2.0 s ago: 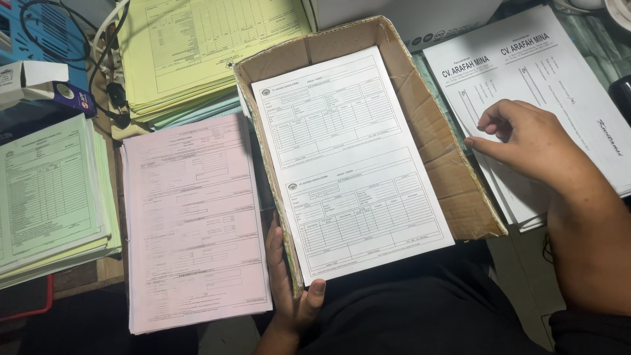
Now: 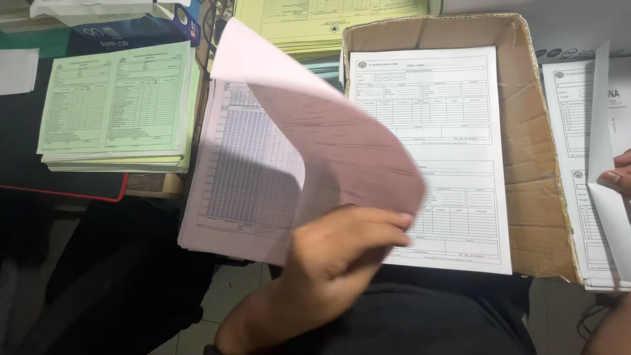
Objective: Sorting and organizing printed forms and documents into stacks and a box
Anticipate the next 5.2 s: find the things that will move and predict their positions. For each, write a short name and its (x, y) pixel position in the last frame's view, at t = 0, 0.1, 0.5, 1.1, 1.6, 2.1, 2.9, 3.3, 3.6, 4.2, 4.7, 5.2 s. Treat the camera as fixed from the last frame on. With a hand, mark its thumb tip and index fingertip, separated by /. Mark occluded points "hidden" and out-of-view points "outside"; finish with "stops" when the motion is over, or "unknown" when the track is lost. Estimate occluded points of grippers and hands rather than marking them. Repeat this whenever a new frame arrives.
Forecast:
pink form with faint sections: (330, 158) (378, 193) (435, 170) (427, 156) (421, 147) (421, 147) hidden hidden hidden hidden hidden hidden
white CV. Arafah Mina receipt sheet: hidden (615, 159) outside (615, 150) (510, 181) (505, 211) (429, 156) stops
left hand: (384, 244)/(401, 239) (467, 265)/(503, 229) (506, 318)/(514, 224) (440, 267)/(465, 224) (425, 219)/(453, 217) (388, 199)/(436, 210) (328, 286)/(331, 271) (326, 258)/(329, 192) (329, 260)/(351, 184) (327, 208)/(311, 183) stops

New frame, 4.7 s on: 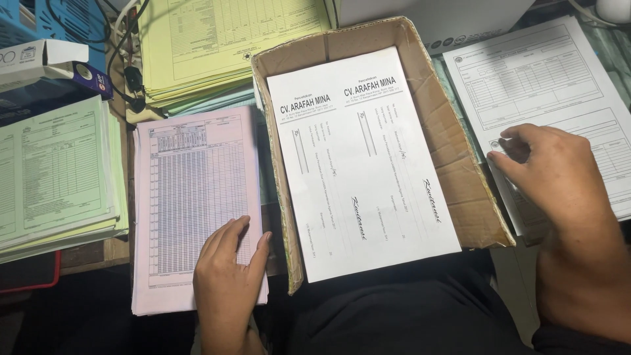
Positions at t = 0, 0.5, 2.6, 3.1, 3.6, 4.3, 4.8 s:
pink form with dense blue grid: (198, 209) (198, 209) (277, 217) (352, 190) (347, 167) (308, 104) (308, 104)
white form with two tables: (544, 123) (544, 123) (515, 125) (526, 124) (534, 117) (392, 183) (410, 153)
left hand: (266, 237)/(248, 219) (266, 236)/(247, 218) (343, 261)/(352, 246) (428, 312)/(430, 214) (375, 268)/(398, 231) (363, 224)/(391, 215) (326, 225)/(377, 202)
right hand: (492, 153)/(505, 140) (492, 153)/(504, 148) (515, 132)/(520, 131) (520, 134)/(526, 131) (547, 172)/(548, 167) (459, 321)/(420, 271) (496, 229)/(482, 193)

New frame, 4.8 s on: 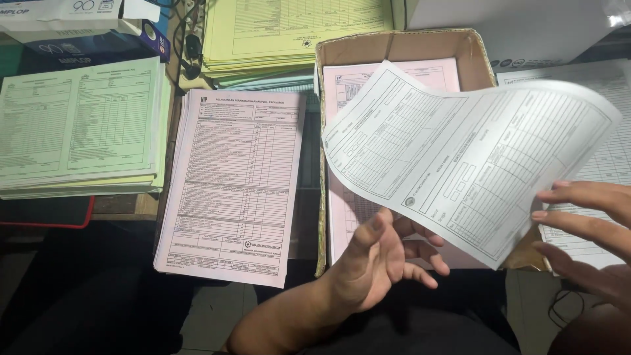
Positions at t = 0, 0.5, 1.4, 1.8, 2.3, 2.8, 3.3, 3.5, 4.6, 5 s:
white form with two tables: (463, 163) (465, 188) (419, 192) (402, 165) (406, 163) (406, 163) (406, 163) (406, 163) (406, 163) hidden
pink checklist form: (236, 185) (236, 185) (236, 185) (236, 185) (236, 185) (236, 185) (242, 181) (238, 183) (405, 167) (403, 166)
white checklist form: (587, 168) (587, 168) (587, 168) (587, 168) (587, 168) (587, 168) (587, 157) (568, 162) (569, 160) (564, 162)
left hand: (382, 215)/(427, 204) (394, 206)/(376, 235) outside/(308, 335) (294, 353)/(279, 323) (287, 223)/(272, 234) (303, 221)/(284, 201) (280, 223)/(280, 201) (281, 220)/(277, 210) (491, 309)/(475, 205) (421, 286)/(443, 242)
right hand: (541, 251)/(537, 213) (551, 227)/(568, 173) (503, 266)/(474, 244) (432, 289)/(402, 236) (585, 211)/(588, 187) (535, 179)/(541, 184) (555, 174)/(563, 160) (548, 175)/(553, 160) (555, 177)/(545, 170) (596, 217)/(575, 178)

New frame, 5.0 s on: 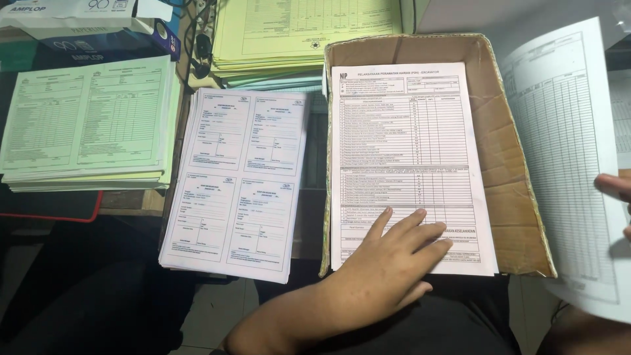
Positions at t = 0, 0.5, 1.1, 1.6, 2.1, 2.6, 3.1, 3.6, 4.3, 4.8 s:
pink checklist form: (409, 168) (365, 161) (365, 161) (365, 161) hidden hidden hidden hidden hidden hidden
white checklist form: (572, 168) (471, 173) (439, 204) (418, 174) (407, 167) (417, 168) (412, 168) (402, 168) stops
white form with sideways tables: hidden (601, 165) (601, 165) (601, 165) (601, 165) (601, 165) (601, 165) (601, 165) (565, 170) (570, 171)
left hand: (424, 288)/(447, 245) (420, 224)/(415, 249) (372, 193)/(384, 230) (347, 350)/(331, 333) (287, 279)/(300, 269) (325, 282)/(340, 186) (389, 294)/(324, 215) (352, 290)/(310, 206) (298, 218)/(273, 196) (290, 221)/(279, 201)
right hand: (604, 224)/(583, 184) (468, 324)/(436, 245) (501, 287)/(472, 253) (467, 286)/(444, 253) (405, 296)/(385, 240) (588, 204)/(547, 144) (553, 267)/(515, 189) (556, 198)/(528, 184) (538, 200)/(541, 185) (545, 193)/(545, 183)

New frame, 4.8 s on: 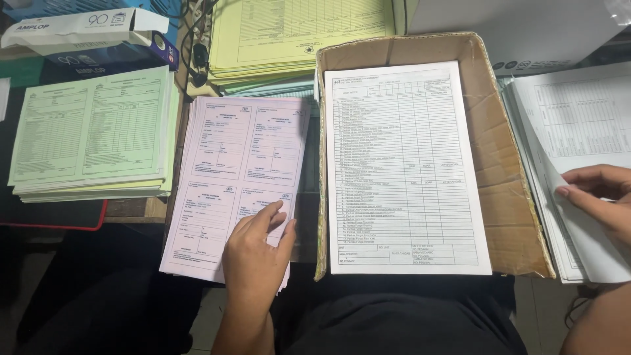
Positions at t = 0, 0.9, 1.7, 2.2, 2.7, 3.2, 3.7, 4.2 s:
pink form with four panels: (240, 187) (242, 191) (391, 196) (408, 188) (412, 164) (362, 91) stops
white form with sideways tables: (584, 168) (586, 169) (584, 169) (596, 167) (589, 156) (475, 186) (441, 209) (421, 171)
left hand: (292, 224)/(280, 203) (285, 227)/(283, 213) (482, 293)/(489, 232) (443, 330)/(497, 262) (416, 279)/(440, 248) (416, 231)/(437, 215) (371, 259)/(375, 233) outside/(403, 337)
right hand: (561, 190)/(561, 181) (581, 181)/(580, 179) (572, 178)/(574, 178) (586, 175)/(587, 176) outside (460, 304)/(437, 261) (538, 268)/(507, 242) (468, 279)/(436, 233)

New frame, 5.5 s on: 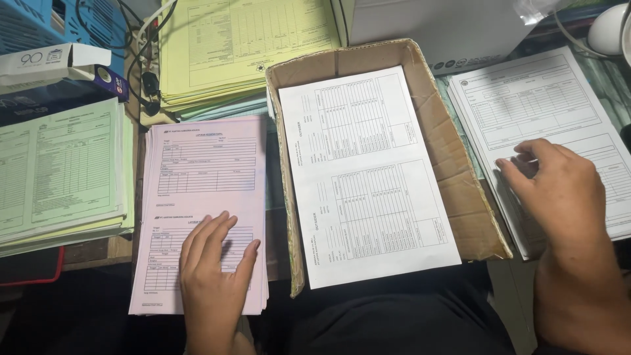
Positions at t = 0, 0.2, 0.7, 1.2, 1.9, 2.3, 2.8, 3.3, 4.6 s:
pink form with two tables: (200, 213) (200, 213) (197, 217) (192, 219) (258, 209) (335, 182) (358, 181) (342, 181) (292, 106)
white form with two tables: (544, 148) (544, 148) (550, 149) (536, 146) (520, 152) (521, 154) (525, 149) (520, 138) (371, 184)
left hand: (254, 242)/(235, 221) (268, 251)/(247, 228) (250, 253)/(245, 230) (241, 251)/(234, 239) (340, 259)/(343, 247) (428, 290)/(414, 214) (394, 308)/(420, 239) (411, 305)/(410, 242) (336, 277)/(334, 251)
right hand: (503, 162)/(521, 154) (488, 178)/(510, 175) (511, 169)/(512, 156) (510, 161)/(524, 150) (504, 165)/(512, 151) (504, 164)/(508, 152) (515, 158)/(520, 152) (553, 184)/(545, 186) (431, 283)/(402, 258)

